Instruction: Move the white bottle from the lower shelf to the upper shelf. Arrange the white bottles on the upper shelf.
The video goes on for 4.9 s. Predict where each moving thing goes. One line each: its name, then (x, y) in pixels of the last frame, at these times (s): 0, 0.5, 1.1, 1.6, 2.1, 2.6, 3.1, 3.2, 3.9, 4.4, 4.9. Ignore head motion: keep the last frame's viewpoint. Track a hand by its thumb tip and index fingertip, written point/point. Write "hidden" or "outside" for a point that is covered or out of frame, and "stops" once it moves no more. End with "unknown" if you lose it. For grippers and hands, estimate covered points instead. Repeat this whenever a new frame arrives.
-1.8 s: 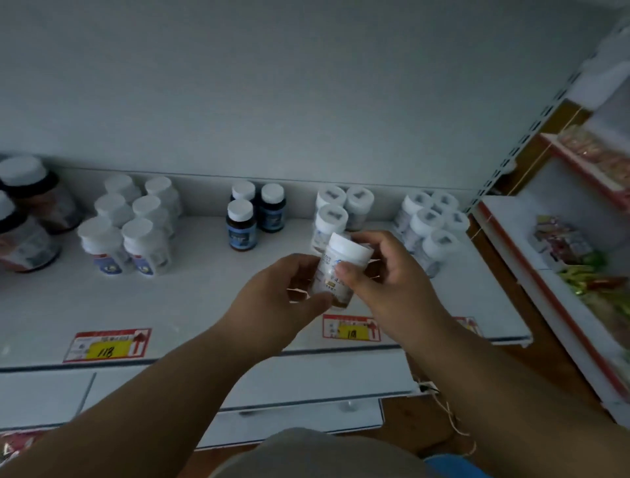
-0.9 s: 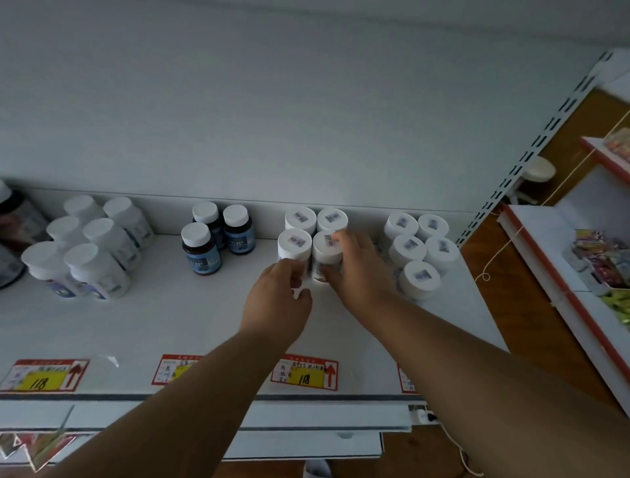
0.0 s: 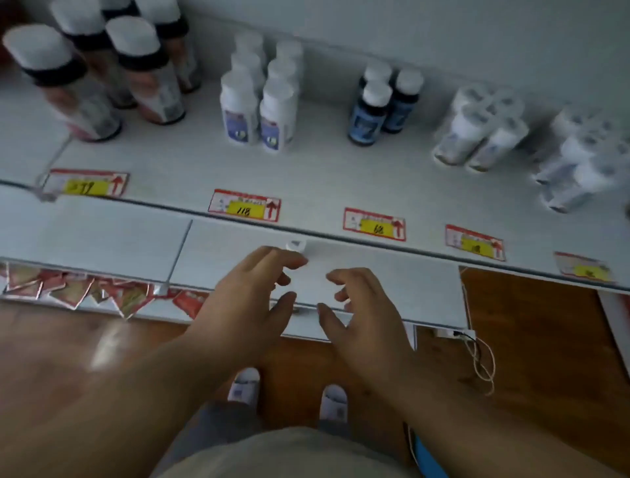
white jar with barcode lid: (295, 246) (295, 246) (290, 273) (314, 327) (453, 209) (475, 168) (470, 162) stops
left hand: (295, 296)/(308, 258) (287, 282)/(285, 265) (279, 267)/(281, 261) (289, 319)/(309, 307) (433, 207)/(453, 184) (480, 171)/(473, 142) (466, 180)/(456, 145) (465, 177)/(461, 150) (570, 196)/(583, 176) (579, 123)/(564, 130) (585, 132)/(582, 122)
right hand: (314, 306)/(321, 273) (300, 282)/(307, 266) (296, 269)/(301, 267) (325, 339)/(325, 304) (474, 223)/(488, 201) (486, 177)/(490, 166) (490, 176)/(502, 170) (492, 177)/(496, 176) (616, 190)/(617, 184) outside outside/(621, 127)

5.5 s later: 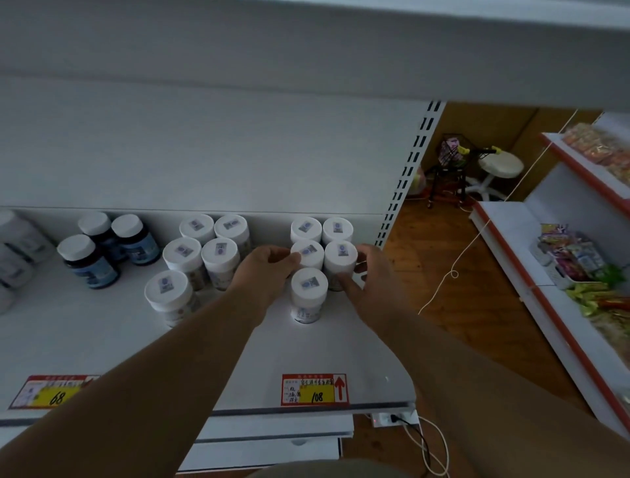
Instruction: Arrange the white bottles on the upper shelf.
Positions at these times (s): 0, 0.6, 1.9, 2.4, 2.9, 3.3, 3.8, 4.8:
left hand: (297, 251)/(294, 256) (299, 305)/(290, 292) (149, 249)/(170, 252) (165, 239)/(192, 246) (168, 235)/(188, 244) (159, 313)/(165, 285) (160, 312)/(160, 290) (163, 238)/(196, 244)
right hand: (336, 273)/(351, 248) (312, 311)/(322, 295) (235, 245)/(222, 251) (241, 218)/(241, 236) (238, 222)/(244, 226) (186, 305)/(199, 287) (178, 309)/(189, 282) (230, 221)/(238, 240)

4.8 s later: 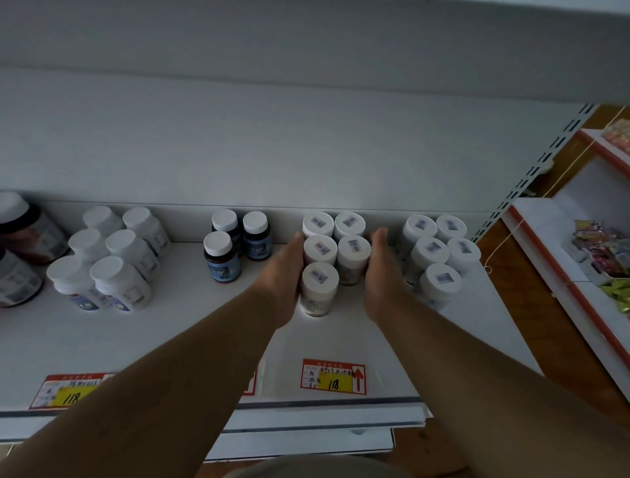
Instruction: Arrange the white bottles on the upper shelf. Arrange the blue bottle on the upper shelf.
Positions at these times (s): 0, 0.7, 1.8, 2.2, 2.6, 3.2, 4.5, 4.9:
left hand: (302, 235)/(326, 240) (284, 293)/(291, 275) (217, 325)/(220, 295) (212, 263)/(211, 253) (231, 266)/(225, 232) (216, 275)/(218, 259) (150, 338)/(144, 311) (64, 323)/(50, 305)
right hand: (379, 220)/(354, 237) (355, 294)/(353, 281) (250, 313)/(254, 286) (259, 255)/(261, 251) (258, 245)/(270, 245) (225, 270)/(234, 267) (165, 320)/(180, 295) (98, 296)/(122, 279)

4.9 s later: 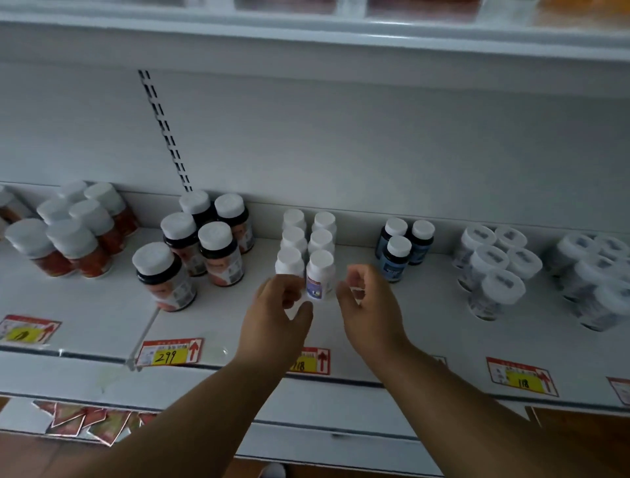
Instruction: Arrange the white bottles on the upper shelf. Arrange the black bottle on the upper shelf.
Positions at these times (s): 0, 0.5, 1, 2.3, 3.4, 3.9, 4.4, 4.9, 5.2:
left hand: (310, 301)/(304, 284) (272, 226)/(283, 236) (286, 221)/(303, 238) (293, 286)/(288, 255) (270, 311)/(254, 277) (124, 259)/(117, 242) (139, 213)/(163, 217) (171, 214)/(195, 226) (164, 240)/(178, 233)
right hand: (336, 281)/(344, 269) (349, 223)/(338, 231) (342, 224)/(320, 229) (310, 285)/(328, 257) (294, 293)/(318, 257) (200, 264)/(230, 244) (236, 204)/(253, 218) (242, 204)/(224, 223) (224, 233)/(232, 242)

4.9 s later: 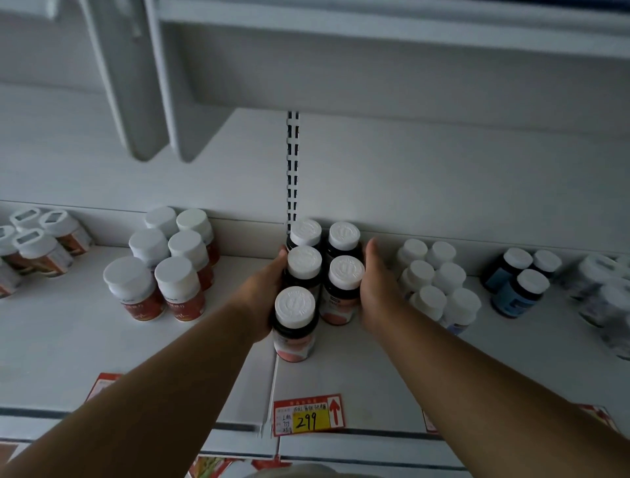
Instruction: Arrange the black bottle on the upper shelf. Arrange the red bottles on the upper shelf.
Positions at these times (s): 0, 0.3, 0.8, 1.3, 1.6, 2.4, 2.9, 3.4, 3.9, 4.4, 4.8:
left hand: (290, 248)/(310, 260) (276, 276)/(284, 266) (272, 302)/(278, 286) (305, 352)/(289, 303) (295, 355)/(281, 302) (297, 341)/(280, 291) (281, 253)/(307, 258) (283, 255)/(306, 262) (285, 336)/(280, 308) (277, 349)/(264, 315) (198, 378)/(190, 347)
right hand: (366, 236)/(340, 255) (361, 272)/(357, 279) (329, 297)/(345, 269) (336, 315)/(346, 305) (292, 346)/(308, 319) (309, 333)/(318, 313) (371, 237)/(338, 251) (372, 240)/(343, 252) (292, 335)/(309, 319) (284, 342)/(307, 335) (210, 372)/(221, 352)

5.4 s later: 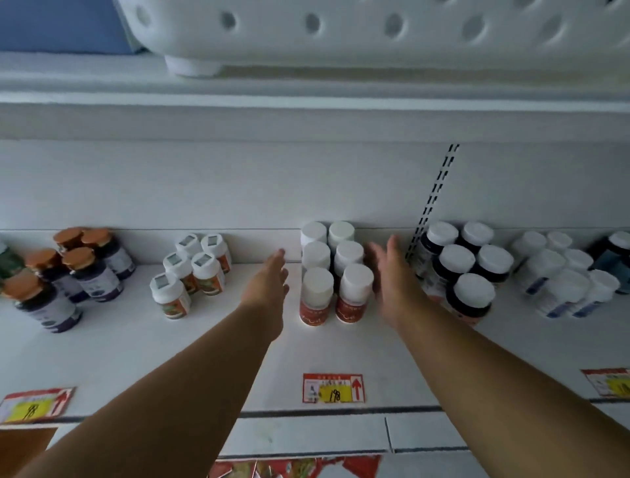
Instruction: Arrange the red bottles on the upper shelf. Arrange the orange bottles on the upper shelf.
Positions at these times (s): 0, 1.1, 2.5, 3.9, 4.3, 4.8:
left hand: (286, 250)/(286, 257) (294, 297)/(289, 267) (301, 240)/(312, 249) (238, 342)/(256, 318) (142, 317)/(158, 289) (159, 303)/(149, 266)
right hand: (390, 233)/(361, 241) (366, 288)/(363, 269) (367, 237)/(338, 253) (327, 343)/(314, 310) (190, 297)/(216, 281) (192, 283)/(212, 257)

